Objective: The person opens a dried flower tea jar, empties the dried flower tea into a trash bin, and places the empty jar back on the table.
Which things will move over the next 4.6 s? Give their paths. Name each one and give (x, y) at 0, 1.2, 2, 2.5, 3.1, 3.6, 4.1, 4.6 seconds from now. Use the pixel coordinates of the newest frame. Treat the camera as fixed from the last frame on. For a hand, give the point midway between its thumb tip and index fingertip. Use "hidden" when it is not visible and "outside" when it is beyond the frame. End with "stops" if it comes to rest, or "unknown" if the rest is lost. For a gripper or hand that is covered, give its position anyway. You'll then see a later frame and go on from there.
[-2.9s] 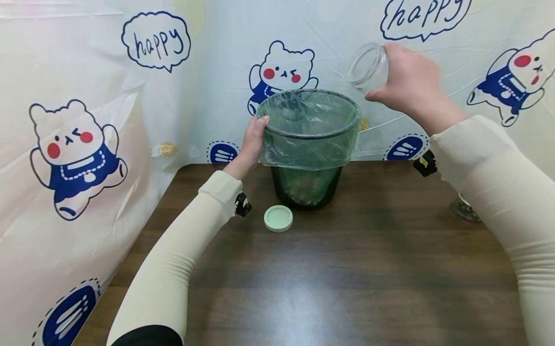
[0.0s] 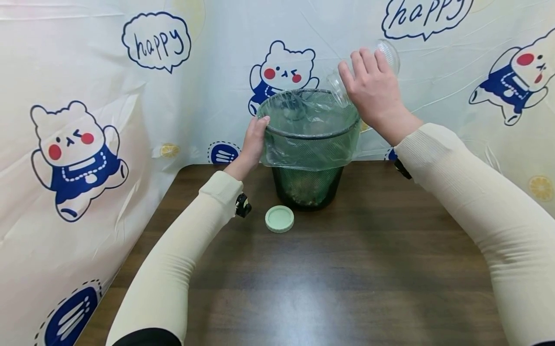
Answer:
empty clear glass jar: (362, 73) (358, 72) (358, 72) (357, 72) (356, 72) (353, 71) (351, 71) (347, 71)
right hand: (345, 69) (339, 71) (335, 71) (333, 73) (331, 73) (328, 73) (325, 74) (320, 75)

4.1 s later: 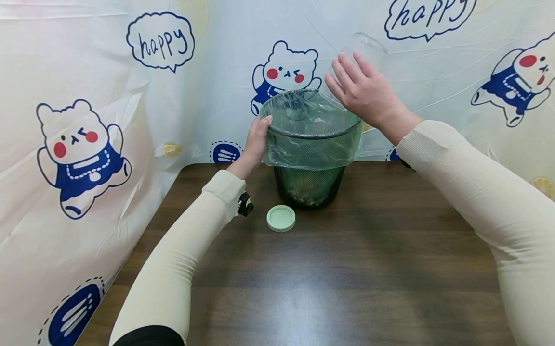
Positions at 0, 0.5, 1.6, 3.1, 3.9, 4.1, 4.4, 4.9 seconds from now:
empty clear glass jar: (354, 71) (350, 71) (339, 72) (337, 75) (353, 65) (358, 64) (365, 62) (375, 66)
right hand: (327, 74) (323, 76) (316, 84) (315, 87) (327, 66) (336, 60) (356, 53) (369, 60)

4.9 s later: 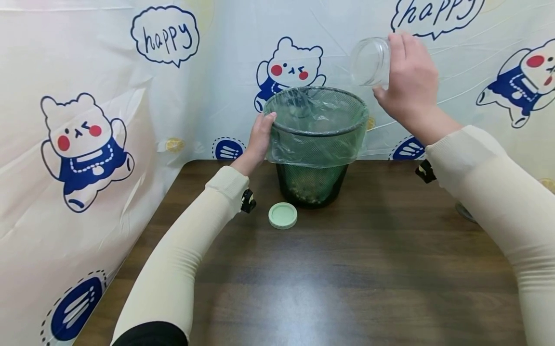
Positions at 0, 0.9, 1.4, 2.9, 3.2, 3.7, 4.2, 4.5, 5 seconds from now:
empty clear glass jar: (382, 63) (411, 86) (408, 119) (359, 192) (349, 200) (339, 207) (334, 209) (332, 210) (329, 210)
right hand: (376, 58) (401, 87) (398, 120) (354, 189) (343, 196) (333, 204) (328, 206) (325, 207) (322, 207)

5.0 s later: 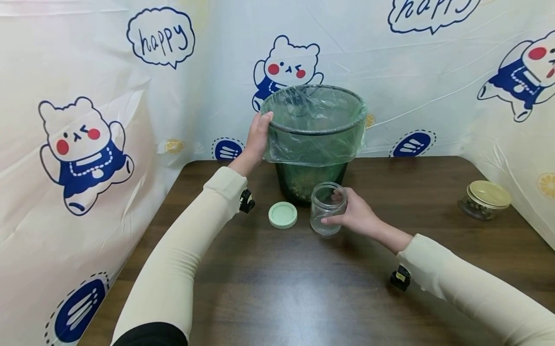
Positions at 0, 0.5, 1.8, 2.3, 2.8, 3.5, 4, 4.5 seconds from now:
right hand: (321, 206) (321, 205) (398, 166) (463, 162) (497, 178) (475, 193) (474, 196) (474, 199)

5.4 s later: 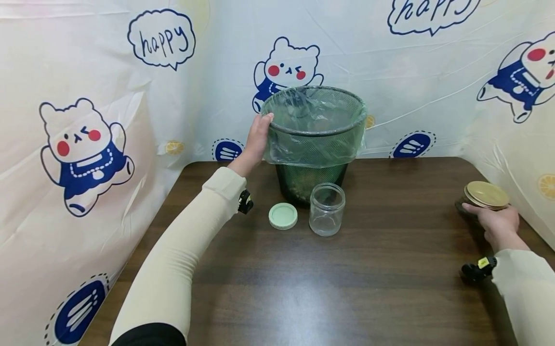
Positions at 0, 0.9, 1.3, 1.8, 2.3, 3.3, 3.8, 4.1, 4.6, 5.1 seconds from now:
flower tea jar with gold lid: (482, 202) (444, 187) (426, 185) (410, 186) (393, 195) (365, 218) (349, 228) (341, 232) (330, 240) (324, 243)
left hand: (261, 111) (263, 112) (259, 111) (256, 113) (251, 118) (251, 148) (262, 167) (257, 172) (272, 192) (302, 226)
right hand: (473, 203) (435, 190) (414, 187) (400, 189) (384, 198) (357, 221) (343, 231) (334, 236) (324, 243) (319, 246)

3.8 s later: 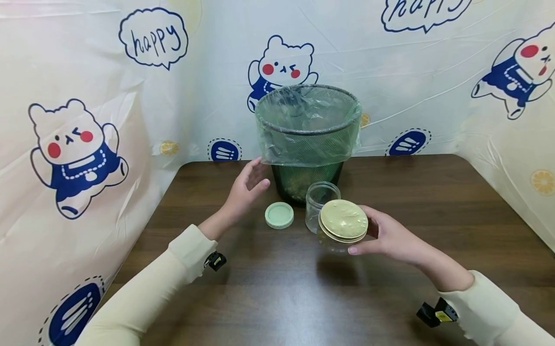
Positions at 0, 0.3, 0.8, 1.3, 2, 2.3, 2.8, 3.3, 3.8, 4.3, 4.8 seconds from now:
flower tea jar with gold lid: (342, 228) (334, 232) (324, 239) (318, 242) (314, 241) (314, 234) (312, 226) (310, 212) (312, 214) (315, 209) (314, 203)
left hand: (256, 167) (251, 171) (267, 191) (297, 225) (304, 234) (304, 228) (301, 218) (301, 208) (298, 201) (304, 196) (302, 195)
right hand: (338, 230) (329, 235) (319, 243) (314, 245) (311, 243) (310, 236) (308, 230) (305, 219) (309, 220) (313, 215) (309, 208)

